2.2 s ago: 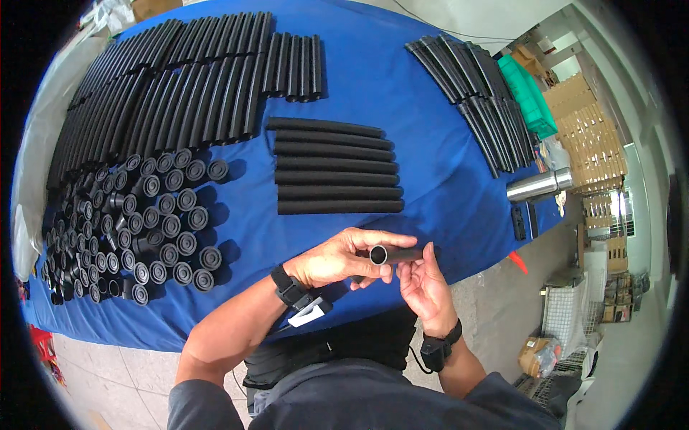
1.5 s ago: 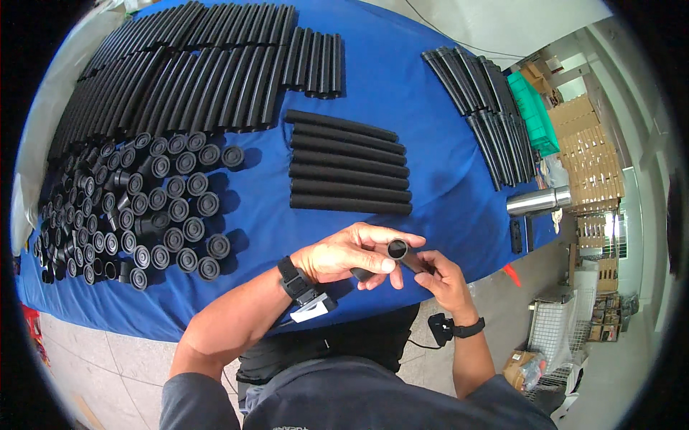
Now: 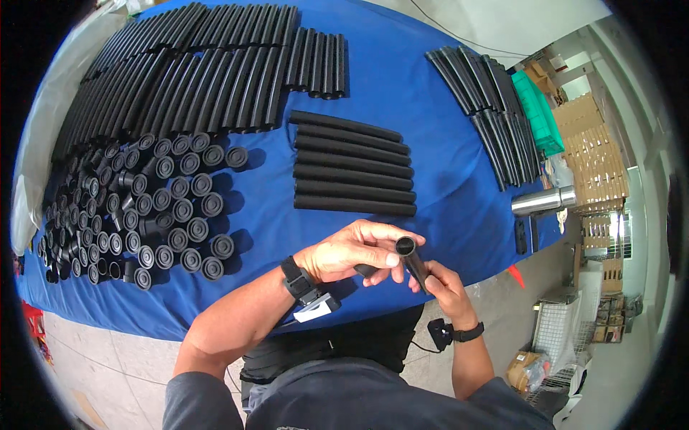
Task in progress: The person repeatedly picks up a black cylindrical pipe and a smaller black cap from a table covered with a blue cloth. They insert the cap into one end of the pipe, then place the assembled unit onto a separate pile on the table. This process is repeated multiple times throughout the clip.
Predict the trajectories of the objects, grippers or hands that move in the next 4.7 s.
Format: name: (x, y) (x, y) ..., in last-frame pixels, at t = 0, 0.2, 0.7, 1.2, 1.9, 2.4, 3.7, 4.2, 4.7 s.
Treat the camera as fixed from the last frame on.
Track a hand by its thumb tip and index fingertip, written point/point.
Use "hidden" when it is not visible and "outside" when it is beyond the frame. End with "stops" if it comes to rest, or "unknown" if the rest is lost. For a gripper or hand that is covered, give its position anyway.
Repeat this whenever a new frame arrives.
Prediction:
black pipe: (415, 264) (438, 258) (431, 255) (429, 254) (428, 254) (434, 258) (355, 303) (352, 300) (344, 301)
black end cap: (367, 269) (384, 247) (383, 247) (410, 231) (405, 235) (396, 228) (326, 256) (324, 255) (306, 260)
left hand: (395, 256)/(420, 235) (385, 231)/(409, 215) (377, 211)/(391, 238) (404, 212)/(424, 215) (398, 206)/(418, 220) (384, 192)/(409, 221) (304, 219)/(328, 246) (305, 222)/(325, 247) (261, 219)/(308, 235)
right hand: (426, 283)/(416, 269) (443, 275)/(425, 267) (438, 262)/(421, 262) (435, 261)/(419, 261) (434, 260)/(418, 261) (441, 270)/(423, 264) (370, 322)/(358, 330) (365, 326)/(360, 321) (363, 331)/(358, 308)

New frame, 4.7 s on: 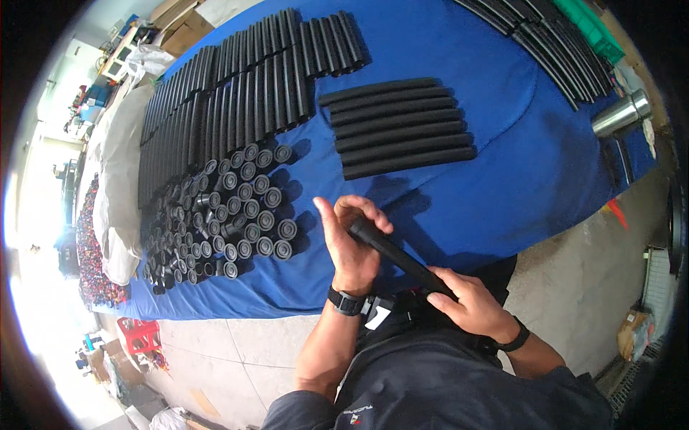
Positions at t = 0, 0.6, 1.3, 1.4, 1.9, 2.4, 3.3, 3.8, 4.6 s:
black end cap: (362, 228) (351, 231) (337, 232) (338, 233) (339, 233) (349, 228) (340, 229) stops
left hand: (312, 200)/(359, 204) (316, 202)/(350, 217) (357, 223)/(354, 232) (358, 223)/(355, 232) (358, 222)/(355, 234) (374, 226)/(367, 226) (362, 226)/(357, 224) (364, 231)/(356, 223) (359, 228)/(355, 224)
right hand: (433, 295)/(429, 270) (429, 303)/(420, 276) (437, 294)/(419, 279) (433, 298)/(416, 285) (434, 297)/(419, 281) (435, 288)/(435, 253) (446, 281)/(428, 292) (441, 290)/(432, 300) (435, 288)/(426, 284)

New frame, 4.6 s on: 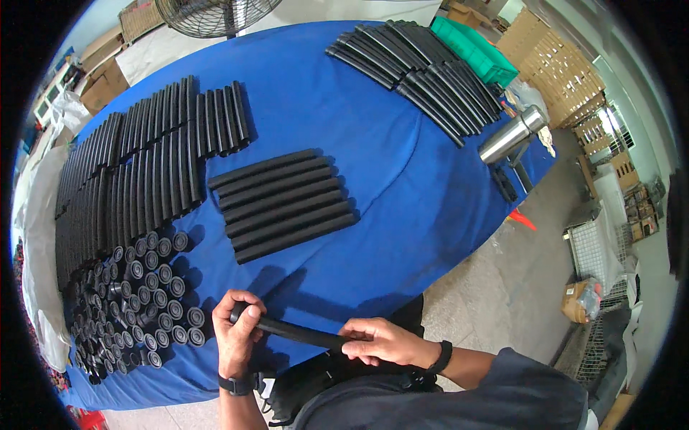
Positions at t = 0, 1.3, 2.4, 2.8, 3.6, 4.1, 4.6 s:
black pipe: (307, 335) (312, 339) (312, 339) (312, 339) (313, 330) (458, 87) (447, 90)
black end cap: (240, 313) (246, 319) (246, 318) (248, 318) (247, 319) (441, 61) (427, 71)
left hand: (258, 308)/(254, 304) (268, 324)/(261, 313) (268, 325)/(260, 312) (272, 326)/(261, 312) (259, 325)/(255, 306) (251, 309)/(254, 292) (248, 304)/(252, 295)
right hand: (344, 346)/(337, 344) (351, 353)/(345, 348) (348, 348)/(343, 352) (351, 347)/(341, 345) (350, 346)/(351, 330) (469, 110)/(475, 103) (459, 110)/(463, 102)

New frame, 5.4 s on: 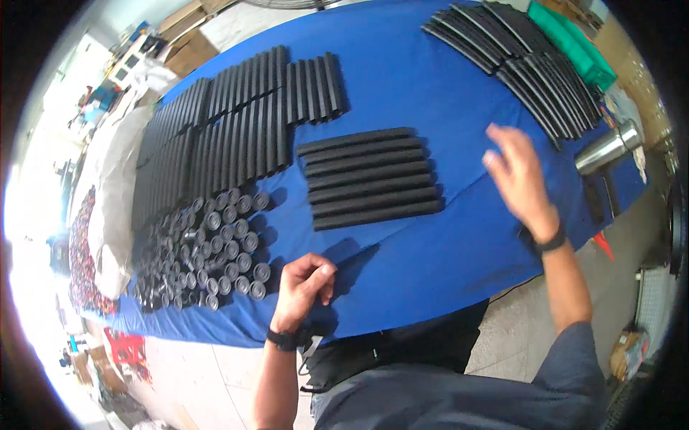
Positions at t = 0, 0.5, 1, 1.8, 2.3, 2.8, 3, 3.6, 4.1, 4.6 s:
black pipe: (378, 215) (383, 230) (406, 238) (420, 266) (419, 270) (411, 270) (431, 255) (423, 259) (424, 259) (417, 260)
black end cap: (262, 201) (262, 201) (271, 195) (366, 257) (365, 263) (361, 263) (364, 263) (373, 264) (362, 267) (358, 270)
left hand: (328, 266)/(331, 271) (295, 250)/(290, 241) (271, 201)/(276, 185) (381, 280)/(418, 249) (383, 285)/(420, 255) (378, 279)/(415, 252) (384, 270)/(416, 251) (397, 274)/(424, 243) (384, 270)/(419, 243) (381, 266)/(414, 243)
right hand: (491, 156)/(494, 133) (419, 247)/(408, 219) (431, 258)/(433, 240) (436, 281)/(448, 258) (442, 281)/(448, 256) (434, 286)/(435, 262) (439, 278)/(441, 257) (470, 248)/(455, 258) (443, 271)/(457, 243) (441, 282)/(448, 256)

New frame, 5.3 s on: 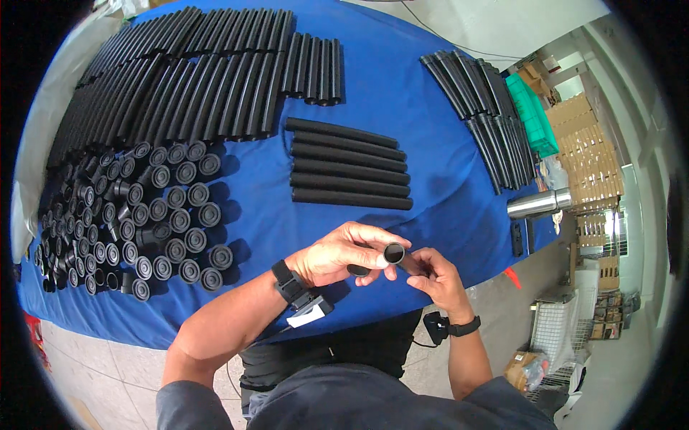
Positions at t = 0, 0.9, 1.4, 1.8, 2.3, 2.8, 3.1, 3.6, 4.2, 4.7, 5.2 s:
black pipe: (407, 260) (415, 279) (404, 282) (405, 282) (403, 291) (376, 289) (377, 293) (375, 288) (367, 283) (359, 285) (375, 292)
black end cap: (358, 268) (369, 237) (368, 240) (373, 233) (360, 232) (354, 230) (354, 237) (352, 237) (338, 240) (333, 235) (353, 238)
left hand: (384, 257)/(407, 243) (361, 210)/(378, 217) (358, 208)/(382, 217) (361, 215)/(385, 212) (356, 202)/(362, 219) (352, 199)/(369, 226) (357, 205)/(363, 238) (356, 206)/(361, 236) (317, 186)/(352, 217) (317, 185)/(342, 223) (356, 205)/(369, 231)
right hand: (408, 283)/(411, 257) (422, 296)/(405, 292) (406, 300)/(393, 297) (405, 301)/(394, 298) (414, 309)/(396, 302) (393, 312)/(366, 313) (392, 313)/(371, 312) (384, 316)/(378, 306) (375, 317)/(381, 300) (361, 320)/(377, 302) (388, 309)/(368, 318)

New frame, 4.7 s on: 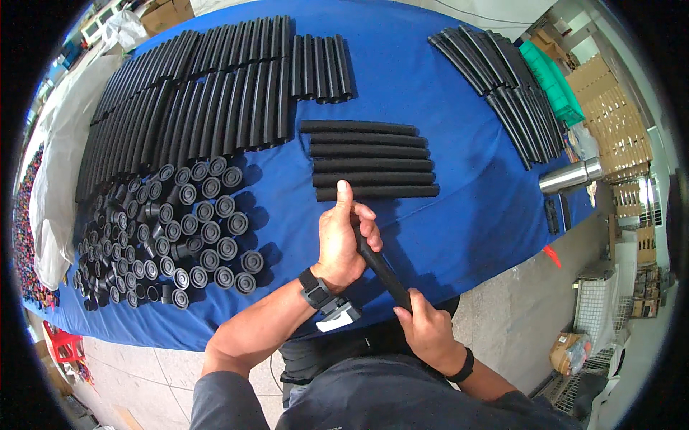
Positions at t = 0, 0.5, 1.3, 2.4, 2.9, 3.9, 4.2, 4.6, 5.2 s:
black pipe: (388, 277) (404, 283) (408, 283) (416, 279) (409, 275) (426, 274) (428, 271) (430, 275) (423, 283)
black end cap: (356, 230) (376, 232) (379, 227) (381, 225) (372, 224) (395, 221) (394, 216) (398, 224) (387, 231)
left hand: (335, 184)/(364, 217) (375, 199)/(392, 222) (403, 215)/(396, 239) (406, 219)/(401, 227) (399, 223)/(393, 226) (419, 238)/(413, 216) (420, 231)/(412, 209) (422, 240)/(413, 219) (406, 247)/(406, 218)
right hand: (394, 311)/(408, 292) (419, 299)/(400, 309) (428, 303)/(411, 310) (446, 303)/(422, 307) (433, 307)/(418, 308) (450, 297)/(434, 295) (456, 289)/(434, 290) (458, 290)/(435, 298) (445, 297)/(427, 307)

